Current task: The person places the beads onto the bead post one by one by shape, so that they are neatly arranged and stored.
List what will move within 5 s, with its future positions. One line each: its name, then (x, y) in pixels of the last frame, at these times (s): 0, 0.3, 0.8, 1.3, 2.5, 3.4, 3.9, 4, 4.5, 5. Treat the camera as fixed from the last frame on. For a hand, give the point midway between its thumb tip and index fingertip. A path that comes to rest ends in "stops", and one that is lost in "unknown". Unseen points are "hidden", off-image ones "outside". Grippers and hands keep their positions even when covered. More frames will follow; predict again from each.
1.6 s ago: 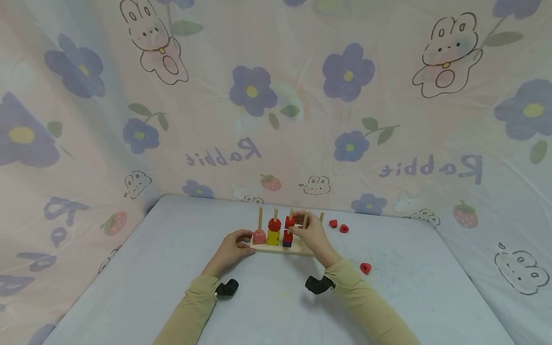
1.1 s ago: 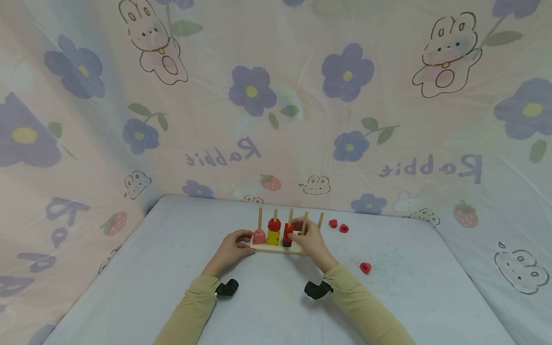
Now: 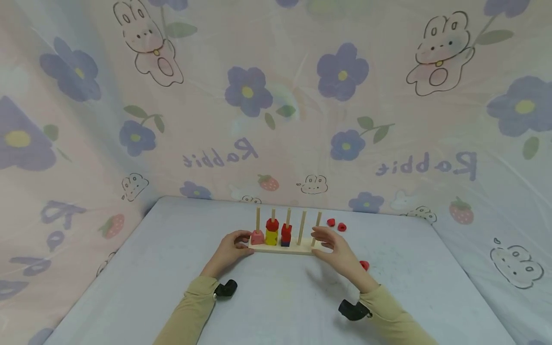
red heart bead: (364, 265) (364, 265) (364, 265) (364, 265) (362, 263) (360, 261) (358, 257) (358, 251) (345, 222) (320, 213)
right hand: (315, 241) (333, 241) (363, 245) (370, 259) (364, 265) (362, 264) (360, 258) (361, 253) (348, 225) (322, 214)

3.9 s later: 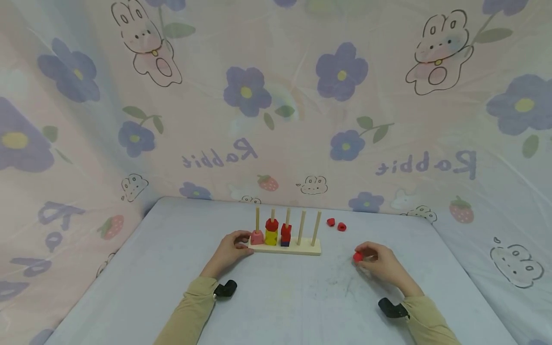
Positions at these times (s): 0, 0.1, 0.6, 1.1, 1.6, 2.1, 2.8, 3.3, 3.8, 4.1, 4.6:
red heart bead: (358, 257) (358, 250) (345, 222) (320, 213) (309, 210) (304, 210) (304, 211) (301, 224) (299, 240) stops
right hand: (360, 258) (360, 253) (348, 224) (322, 214) (310, 211) (306, 210) (305, 212) (303, 225) (301, 241) (302, 242) (327, 230)

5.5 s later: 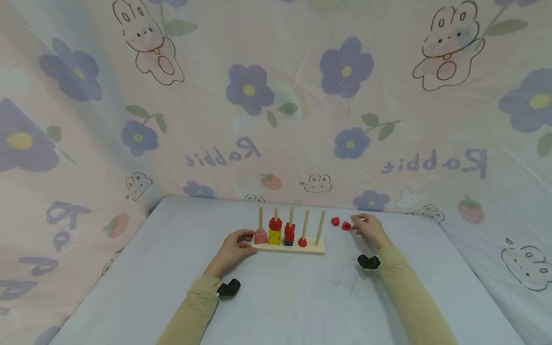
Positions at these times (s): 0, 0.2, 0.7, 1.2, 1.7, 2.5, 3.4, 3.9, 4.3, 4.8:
red heart bead: (347, 226) (347, 226) (345, 226) (347, 227) (353, 223) (337, 205) (309, 207) (307, 212) (306, 218) (303, 238)
right hand: (356, 219) (351, 219) (347, 222) (347, 228) (354, 225) (339, 206) (311, 208) (309, 211) (308, 219) (307, 236)

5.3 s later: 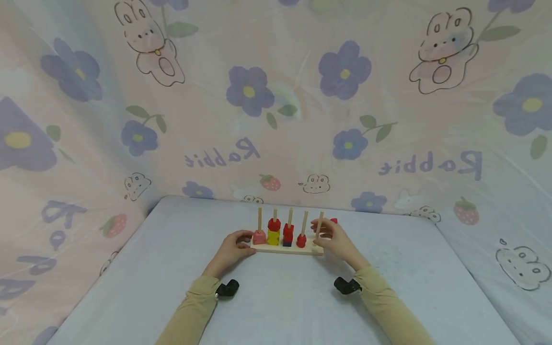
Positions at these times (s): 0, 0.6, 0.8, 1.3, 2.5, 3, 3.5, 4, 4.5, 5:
red heart bead: (334, 221) (334, 221) (333, 223) (334, 226) (339, 232) (343, 224) (338, 210) (320, 203) (307, 208) (306, 215)
right hand: (316, 233) (338, 222) (337, 223) (336, 225) (338, 236) (342, 227) (337, 212) (319, 206) (306, 211) (304, 220)

